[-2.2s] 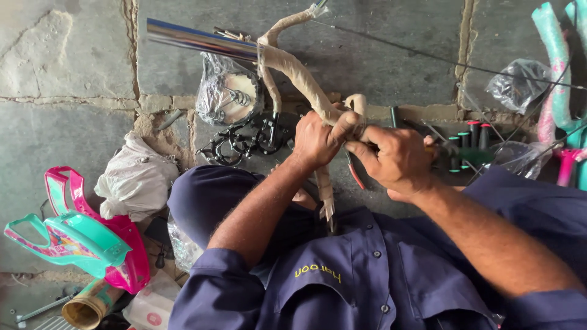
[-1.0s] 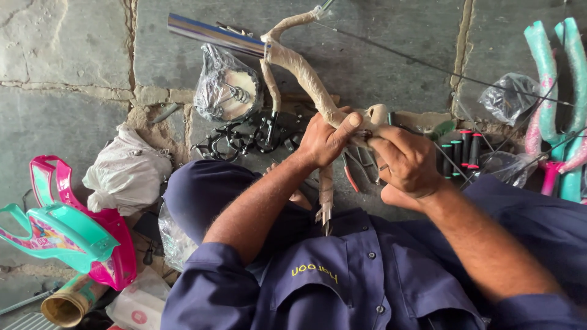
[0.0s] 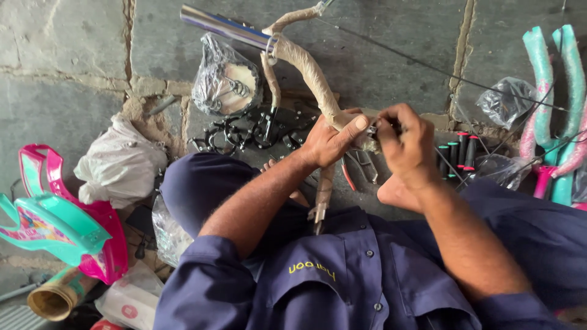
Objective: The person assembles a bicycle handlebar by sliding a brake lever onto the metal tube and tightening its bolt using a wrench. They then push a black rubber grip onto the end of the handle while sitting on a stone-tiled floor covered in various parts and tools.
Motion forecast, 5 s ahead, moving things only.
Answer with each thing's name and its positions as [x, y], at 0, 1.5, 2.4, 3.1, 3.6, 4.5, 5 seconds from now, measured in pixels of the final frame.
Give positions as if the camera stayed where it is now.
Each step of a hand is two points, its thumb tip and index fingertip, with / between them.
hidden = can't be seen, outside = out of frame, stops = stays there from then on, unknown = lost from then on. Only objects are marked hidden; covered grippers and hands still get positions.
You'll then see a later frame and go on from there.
paper-wrapped chrome handlebar with stem: [352, 124] [339, 112] [322, 99] [326, 82] [344, 106] [360, 105] [361, 92]
left hand: [364, 121]/[370, 129] [351, 110]/[360, 104] [332, 78]/[344, 92] [343, 103]/[355, 69] [326, 90]/[295, 55] [229, 248]/[225, 241] [239, 215]/[237, 214]
right hand: [381, 121]/[382, 118] [355, 135]/[358, 127] [348, 142]/[354, 124] [356, 104]/[351, 99] [341, 135]/[348, 95] [358, 117]/[353, 107] [361, 116]/[365, 113]

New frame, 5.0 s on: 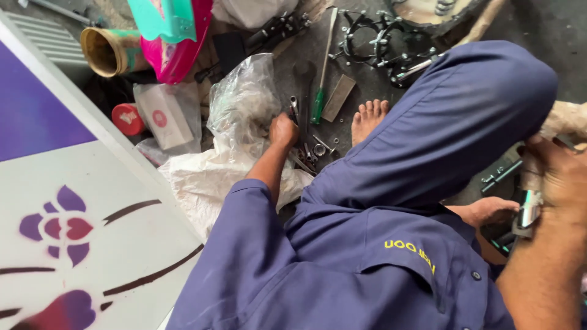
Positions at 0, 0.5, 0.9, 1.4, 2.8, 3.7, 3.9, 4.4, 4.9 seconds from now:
paper-wrapped chrome handlebar with stem: [564, 121] [569, 113] [556, 109] [514, 80] [570, 71] [536, 95] [532, 93] [540, 93] [532, 97]
long silver ring wrench: [295, 121] [297, 118] [291, 124] [265, 141] [531, 114] outside outside outside [493, 152]
left hand: [292, 121]/[289, 118] [300, 114]/[288, 114] [294, 118]/[288, 118] [271, 131]/[260, 131] outside/[543, 61] [504, 136]/[533, 88] [521, 121]/[527, 79] [519, 124]/[534, 82] [509, 123]/[525, 83]
right hand: [532, 143]/[537, 142] [529, 135]/[550, 117] [522, 138]/outside [467, 109]/[561, 67] [547, 120]/[540, 104] outside outside [575, 151]/[583, 168] [492, 140]/[480, 145]

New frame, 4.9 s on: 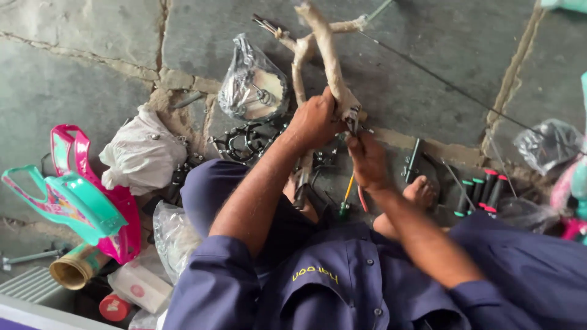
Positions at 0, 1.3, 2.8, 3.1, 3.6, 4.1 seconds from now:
long silver ring wrench: [358, 147] [430, 109] [416, 110] [391, 131] [423, 106] [380, 137]
left hand: [346, 126]/[332, 98] [351, 110]/[337, 95] [351, 118]/[333, 99] [350, 119]/[337, 99] [352, 113]/[337, 91] [348, 120]/[332, 98]
right hand: [350, 140]/[350, 145] [374, 119]/[397, 120] [371, 117]/[391, 118] [366, 127]/[374, 125] [367, 120]/[392, 115] [359, 131]/[367, 131]

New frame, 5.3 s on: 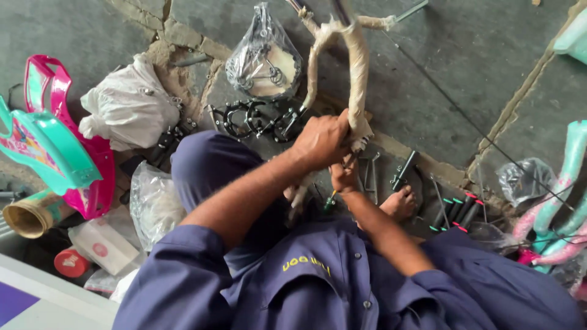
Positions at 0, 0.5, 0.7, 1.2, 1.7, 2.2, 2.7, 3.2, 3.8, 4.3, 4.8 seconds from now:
paper-wrapped chrome handlebar with stem: [358, 126] [367, 121] [370, 117] [364, 121] [364, 111] [363, 117] [359, 117] [364, 116] [359, 125] [354, 115] [361, 112]
long silver ring wrench: [349, 167] [405, 169] [429, 157] [364, 163] [413, 154] [421, 155] [362, 160] [431, 151] [394, 173] [379, 163] [421, 151]
left hand: [352, 144]/[346, 120] [362, 137]/[356, 115] [368, 135]/[360, 111] [359, 140]/[356, 121] [364, 132]/[357, 111] [365, 136]/[361, 115] [358, 141]/[354, 118] [365, 136]/[358, 114] [357, 141]/[355, 125] [353, 136]/[350, 119] [363, 135]/[363, 115]
right hand: [330, 154]/[330, 154] [382, 160]/[386, 161] [391, 152]/[408, 155] [353, 152]/[355, 155] [393, 152]/[397, 147] [405, 156]/[421, 159] [347, 150]/[350, 156] [390, 149]/[402, 152] [378, 171]/[385, 173] [360, 158]/[364, 149] [393, 148]/[401, 151]

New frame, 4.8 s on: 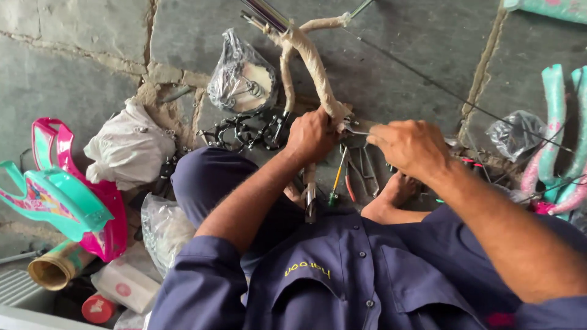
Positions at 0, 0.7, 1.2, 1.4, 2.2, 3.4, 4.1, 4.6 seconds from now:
paper-wrapped chrome handlebar with stem: [334, 111] [321, 123] [328, 115] [332, 119] [325, 129] [329, 114] [330, 125] [329, 118]
long silver ring wrench: [400, 137] [370, 157] [366, 163] [397, 155] [375, 161] [395, 132] [392, 150] [348, 155]
left hand: [342, 133]/[337, 113] [327, 146]/[320, 132] [333, 137]/[326, 118] [340, 138]/[333, 119] [329, 144]/[322, 131] [332, 136]/[328, 115] [331, 141]/[325, 129] [328, 139]/[326, 119]
right hand: [372, 140]/[380, 141] [351, 157]/[362, 158] [347, 165]/[348, 158] [368, 154]/[382, 154] [363, 160]/[375, 162] [358, 138]/[372, 141] [386, 160]/[395, 155] [330, 150]/[339, 144]

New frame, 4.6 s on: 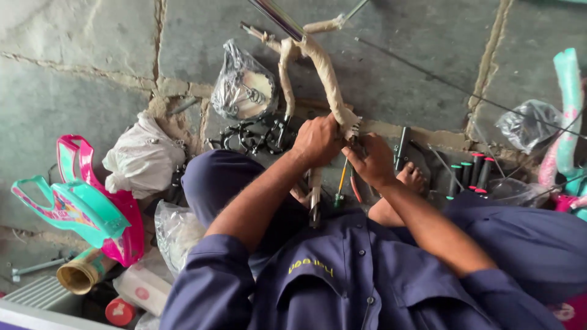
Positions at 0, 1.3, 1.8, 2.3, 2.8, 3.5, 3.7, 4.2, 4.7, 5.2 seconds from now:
paper-wrapped chrome handlebar with stem: [344, 119] [337, 123] [337, 115] [341, 119] [330, 115] [341, 120] [342, 117] [330, 122] [323, 112] [218, 85]
long silver ring wrench: [365, 156] [373, 159] [376, 146] [398, 146] [371, 141] [405, 137] [405, 140] [390, 153] [349, 148] [349, 166]
left hand: [344, 140]/[341, 120] [343, 144]/[337, 127] [344, 136]/[335, 118] [346, 139]/[336, 124] [341, 139]/[330, 127] [347, 141]/[339, 124] [345, 140]/[337, 124] [334, 140]/[333, 128] [328, 131]/[323, 107] [227, 93]/[226, 84]
right hand: [347, 151]/[356, 144] [352, 154]/[364, 156] [362, 147]/[365, 143] [368, 148]/[389, 151] [348, 144]/[362, 142] [365, 145]/[377, 144] [367, 146]/[383, 145] [376, 154]/[396, 159] [338, 148]/[342, 144] [350, 181]/[349, 181]

